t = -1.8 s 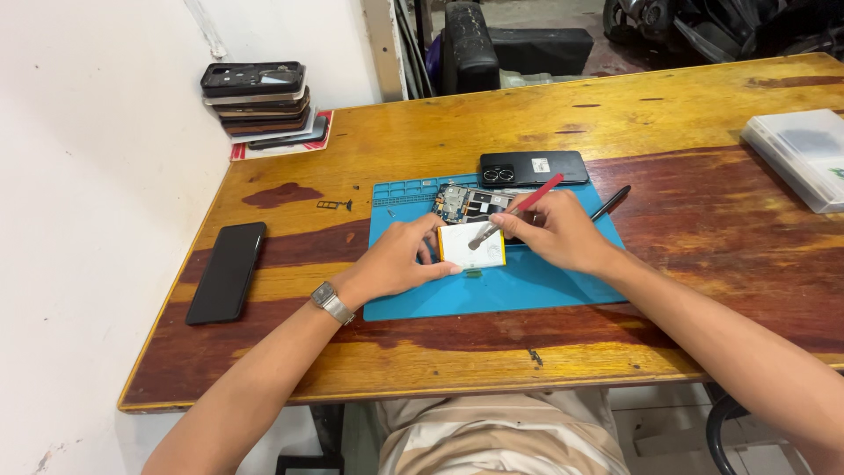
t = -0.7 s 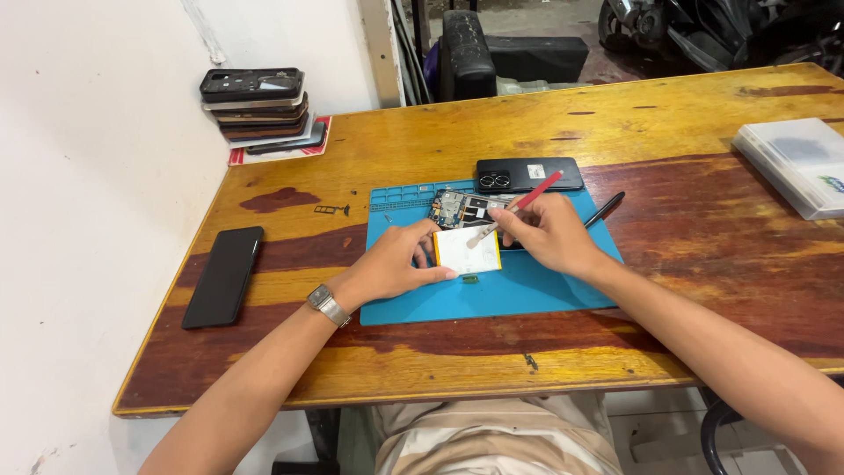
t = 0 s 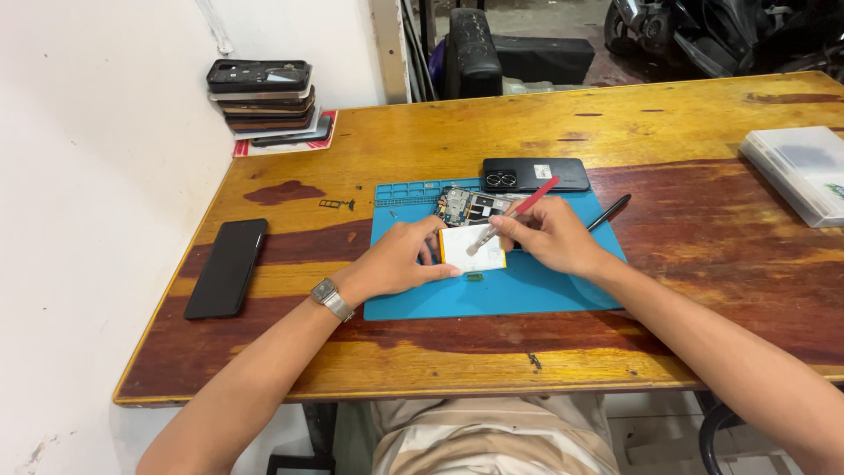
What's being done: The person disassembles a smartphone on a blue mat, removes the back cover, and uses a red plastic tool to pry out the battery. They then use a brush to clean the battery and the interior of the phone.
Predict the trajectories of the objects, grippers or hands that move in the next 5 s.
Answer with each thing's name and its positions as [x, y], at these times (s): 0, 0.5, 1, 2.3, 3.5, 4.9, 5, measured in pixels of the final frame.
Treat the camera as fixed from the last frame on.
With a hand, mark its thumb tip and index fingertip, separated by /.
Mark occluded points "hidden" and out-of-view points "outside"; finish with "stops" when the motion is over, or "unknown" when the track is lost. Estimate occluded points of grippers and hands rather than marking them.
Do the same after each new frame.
red-handled brush: [514, 215] [513, 213] [511, 218] [502, 224] [503, 231] [505, 228] [508, 220]
right hand: [496, 221]/[501, 238] [495, 218]/[499, 233] [494, 225]/[493, 235] [483, 234]/[486, 240] [483, 244]/[496, 254] [486, 239]/[493, 247] [489, 231]/[496, 237]

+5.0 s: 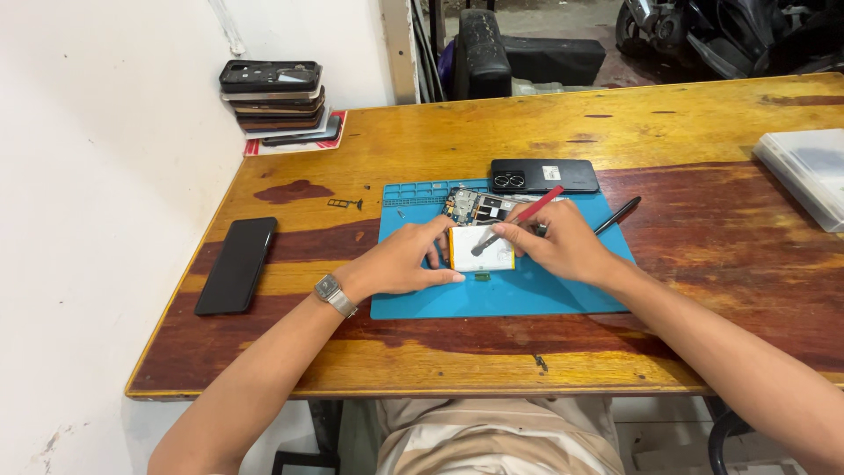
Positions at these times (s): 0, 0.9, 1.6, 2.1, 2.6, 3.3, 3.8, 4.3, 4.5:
red-handled brush: [518, 220] [516, 227] [519, 210] [534, 208] [543, 197] [540, 201] [536, 205] [530, 206] [525, 214]
left hand: [463, 283]/[458, 238] [463, 283]/[457, 238] [461, 276]/[461, 235] [456, 271]/[460, 234] stops
right hand: [498, 231]/[505, 237] [494, 237]/[503, 245] [499, 217]/[503, 224] [514, 219]/[518, 221] [522, 204]/[525, 214] [519, 208]/[522, 216] [514, 209]/[514, 217] [511, 212]/[513, 220] [505, 222]/[510, 230]

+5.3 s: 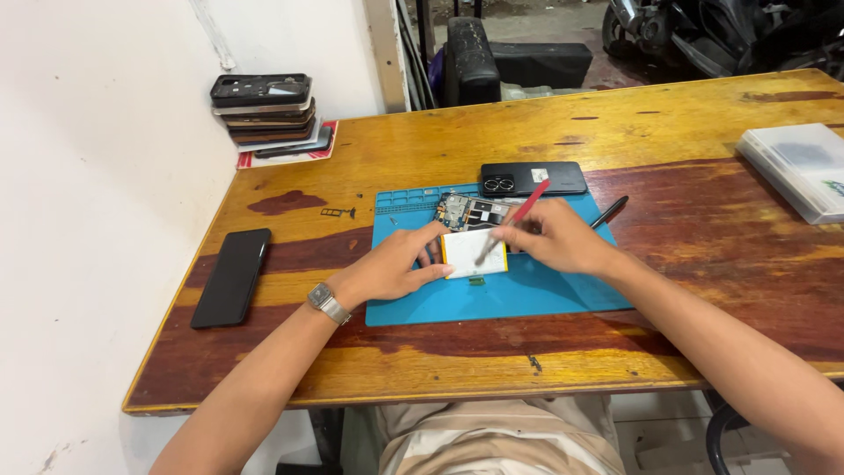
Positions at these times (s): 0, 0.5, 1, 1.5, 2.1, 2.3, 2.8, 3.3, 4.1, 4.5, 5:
red-handled brush: [513, 220] [515, 214] [515, 210] [508, 225] [503, 229] [501, 237] [517, 213] [522, 207] [527, 208] [532, 203] [537, 200]
right hand: [497, 235]/[500, 238] [496, 226]/[499, 230] [500, 222]/[503, 224] [489, 239]/[498, 242] [486, 242]/[487, 243] [484, 250]/[484, 249] [498, 224]/[500, 229] [504, 221]/[511, 224] [509, 223]/[513, 226] [512, 218]/[515, 222] [520, 215]/[522, 220]

